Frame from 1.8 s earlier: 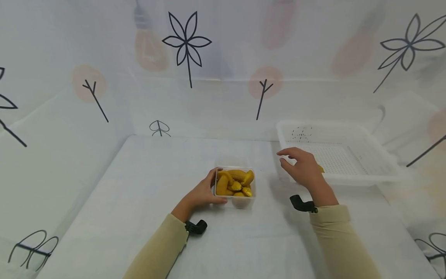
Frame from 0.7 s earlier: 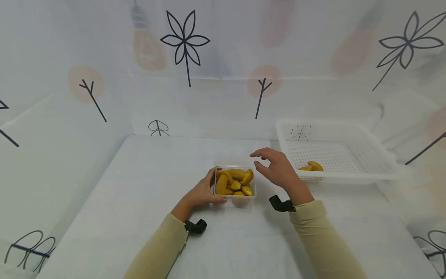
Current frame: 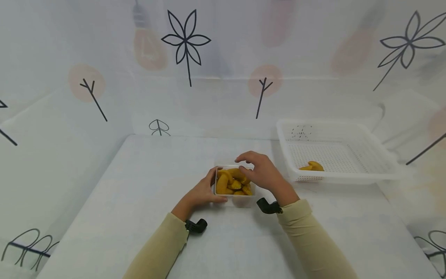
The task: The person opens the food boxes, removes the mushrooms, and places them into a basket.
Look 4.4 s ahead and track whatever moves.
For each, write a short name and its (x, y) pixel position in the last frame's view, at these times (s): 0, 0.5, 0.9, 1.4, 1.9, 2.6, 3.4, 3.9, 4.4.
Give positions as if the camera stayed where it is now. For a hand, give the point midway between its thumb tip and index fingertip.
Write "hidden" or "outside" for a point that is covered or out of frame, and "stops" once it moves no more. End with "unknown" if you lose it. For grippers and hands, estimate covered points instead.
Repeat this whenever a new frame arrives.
yellow toy mushroom: (223, 182) (223, 182) (223, 182) (223, 182) (223, 183) (224, 182) (232, 178) (239, 172) (247, 166)
right hand: (244, 166) (235, 170) (231, 175) (229, 178) (230, 178) (234, 178) (242, 169) (251, 163) (261, 158)

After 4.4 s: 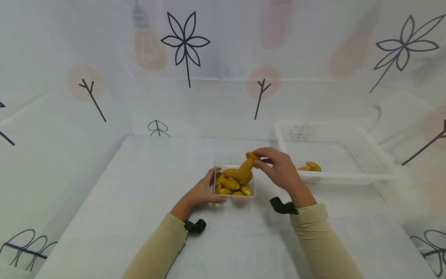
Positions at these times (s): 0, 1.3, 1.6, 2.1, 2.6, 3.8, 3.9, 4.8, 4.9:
yellow toy mushroom: (246, 167) (272, 156) (278, 153) (288, 152) (297, 151) (314, 153) (314, 155) (311, 161) (311, 161)
right hand: (260, 159) (288, 149) (295, 147) (306, 146) (316, 145) (336, 147) (336, 148) (330, 154) (329, 154)

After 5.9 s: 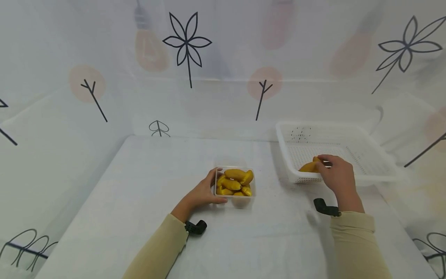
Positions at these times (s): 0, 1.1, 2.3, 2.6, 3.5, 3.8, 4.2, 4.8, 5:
yellow toy mushroom: (311, 166) (294, 161) stops
right hand: (325, 160) (322, 157) (302, 157) (292, 159) (267, 167) (261, 171) (257, 174) (254, 177) (252, 177)

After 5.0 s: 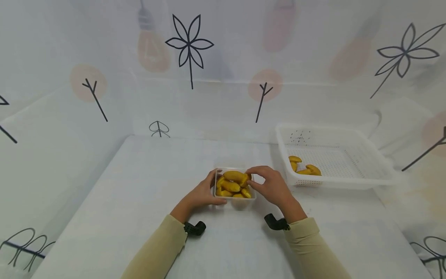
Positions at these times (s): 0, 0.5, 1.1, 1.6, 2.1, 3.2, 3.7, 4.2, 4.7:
yellow toy mushroom: (239, 177) (237, 178) (232, 180) (232, 179) (237, 177) (252, 169) (260, 167) (270, 165) (282, 163)
right hand: (253, 179) (250, 179) (244, 181) (244, 180) (249, 176) (266, 166) (276, 163) (286, 161) (300, 158)

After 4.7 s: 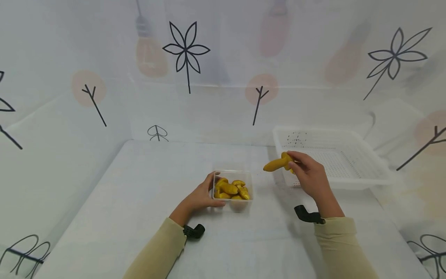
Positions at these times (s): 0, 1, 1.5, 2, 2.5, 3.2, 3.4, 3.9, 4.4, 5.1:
yellow toy mushroom: (278, 164) (302, 160) (315, 160) (326, 163) (331, 166) (332, 170) stops
right hand: (296, 159) (321, 153) (335, 154) (346, 156) (350, 159) (346, 165) (346, 165) (332, 162) (311, 161) (287, 164)

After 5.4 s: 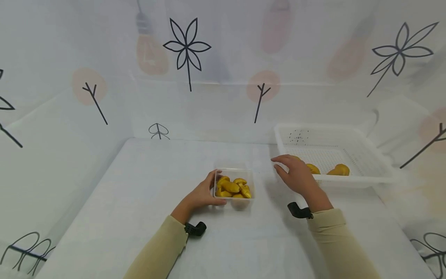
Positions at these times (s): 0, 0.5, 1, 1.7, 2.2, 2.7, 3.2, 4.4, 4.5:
yellow toy mushroom: (228, 185) (228, 185) (228, 185) (228, 185) (228, 185) (228, 186) (228, 185) (233, 178) (233, 177)
right hand: (279, 164) (265, 167) (254, 172) (242, 180) (238, 184) (236, 189) (236, 189) (244, 179) (245, 178)

